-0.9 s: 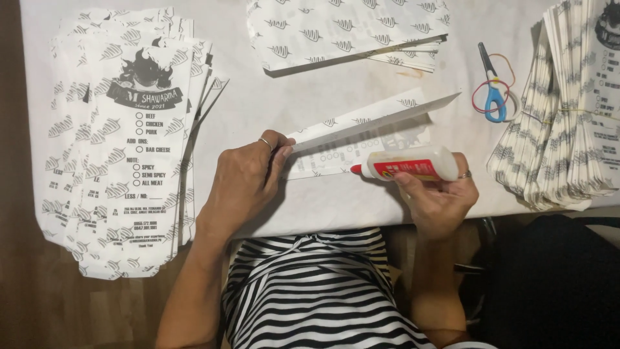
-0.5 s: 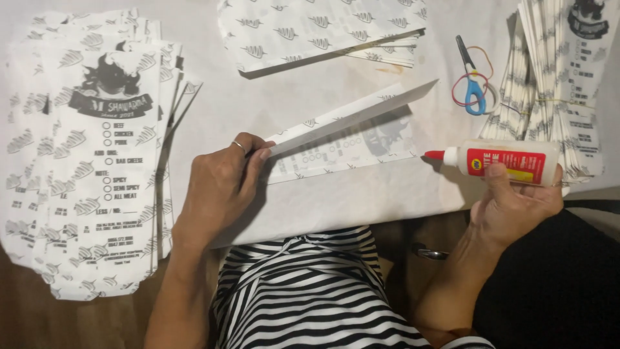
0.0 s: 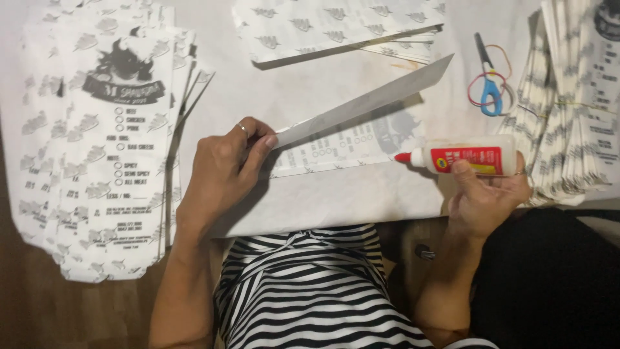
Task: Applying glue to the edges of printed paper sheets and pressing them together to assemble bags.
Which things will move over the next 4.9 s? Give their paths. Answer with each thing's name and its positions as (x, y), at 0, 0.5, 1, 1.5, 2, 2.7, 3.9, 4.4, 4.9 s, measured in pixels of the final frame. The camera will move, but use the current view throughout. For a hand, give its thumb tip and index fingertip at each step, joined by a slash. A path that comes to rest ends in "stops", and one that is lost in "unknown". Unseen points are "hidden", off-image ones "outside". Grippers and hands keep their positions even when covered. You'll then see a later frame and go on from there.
white glue bottle with red cap: (459, 157) (342, 164) (431, 145) (474, 159) stops
printed paper shawarma bag: (347, 128) (339, 116) (338, 138) (335, 129) (332, 127) (331, 127) (324, 133) stops
left hand: (270, 138)/(269, 141) (262, 129)/(264, 135) (286, 166)/(287, 158) (280, 163)/(279, 159) (278, 155)/(278, 156) (291, 179)/(294, 157) (289, 174)/(269, 177) (282, 153)/(265, 119) (322, 183)/(297, 136)
right hand: (457, 157)/(485, 155) (332, 174)/(360, 161) (428, 146)/(460, 155) (411, 161)/(412, 158) (398, 151)/(396, 150) (369, 151)/(371, 150) (358, 154)/(365, 95) (359, 152)/(377, 88) (303, 200)/(307, 119)

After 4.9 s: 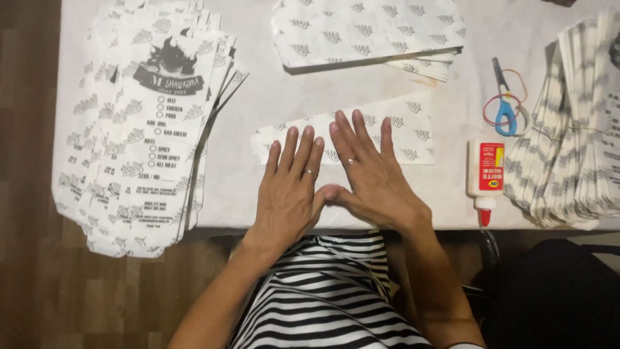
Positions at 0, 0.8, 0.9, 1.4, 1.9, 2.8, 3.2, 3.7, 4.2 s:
white glue bottle with red cap: (486, 176) (486, 176) (486, 176) (486, 176) (486, 176) (459, 180) (473, 181) (511, 181) (398, 174)
printed paper shawarma bag: (349, 138) (343, 150) (338, 168) (370, 32) (369, 24) stops
printed paper shawarma bag: (155, 139) (155, 139) (155, 139) (264, 151) (366, 142) (372, 142) (372, 143) (370, 143) (377, 130)
left hand: (338, 185)/(320, 139) (348, 239)/(336, 167) (325, 232)/(329, 183) (217, 177)/(194, 152) (192, 158)/(187, 156) (314, 145)/(314, 146) (311, 143)/(312, 141) (311, 142)/(311, 141) (307, 134)/(309, 142)
right hand: (322, 197)/(331, 123) (402, 171)/(454, 134) (414, 143)/(459, 103) (387, 68)/(372, 57) (481, 179)/(493, 154) (442, 184)/(471, 169) (462, 179)/(492, 173) (504, 174)/(535, 177) (394, 179)/(441, 158)

